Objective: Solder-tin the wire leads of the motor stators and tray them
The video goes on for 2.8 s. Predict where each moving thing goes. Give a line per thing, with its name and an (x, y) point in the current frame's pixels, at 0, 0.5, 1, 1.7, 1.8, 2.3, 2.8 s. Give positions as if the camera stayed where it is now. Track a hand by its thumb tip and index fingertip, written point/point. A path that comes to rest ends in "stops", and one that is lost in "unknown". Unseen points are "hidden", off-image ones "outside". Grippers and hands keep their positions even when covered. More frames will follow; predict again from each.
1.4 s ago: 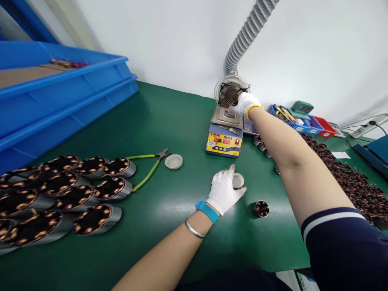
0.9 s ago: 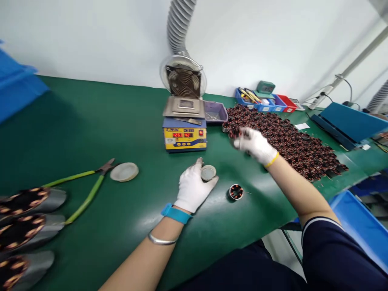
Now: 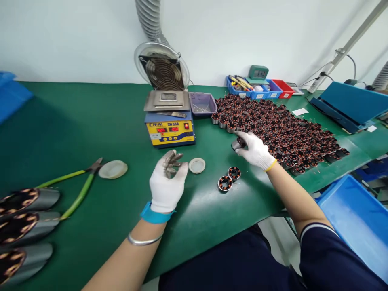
copper-wound motor stator: (238, 145) (213, 174) (184, 178) (195, 177) (198, 182) (210, 170) (212, 155)
left hand: (189, 163)/(179, 152) (192, 171)/(199, 168) unknown
right hand: (237, 150)/(233, 134) (204, 177)/(201, 172) (186, 169)/(186, 172) (214, 170)/(208, 154) (205, 189)/(192, 167) (212, 172)/(202, 159) (216, 160)/(209, 148)

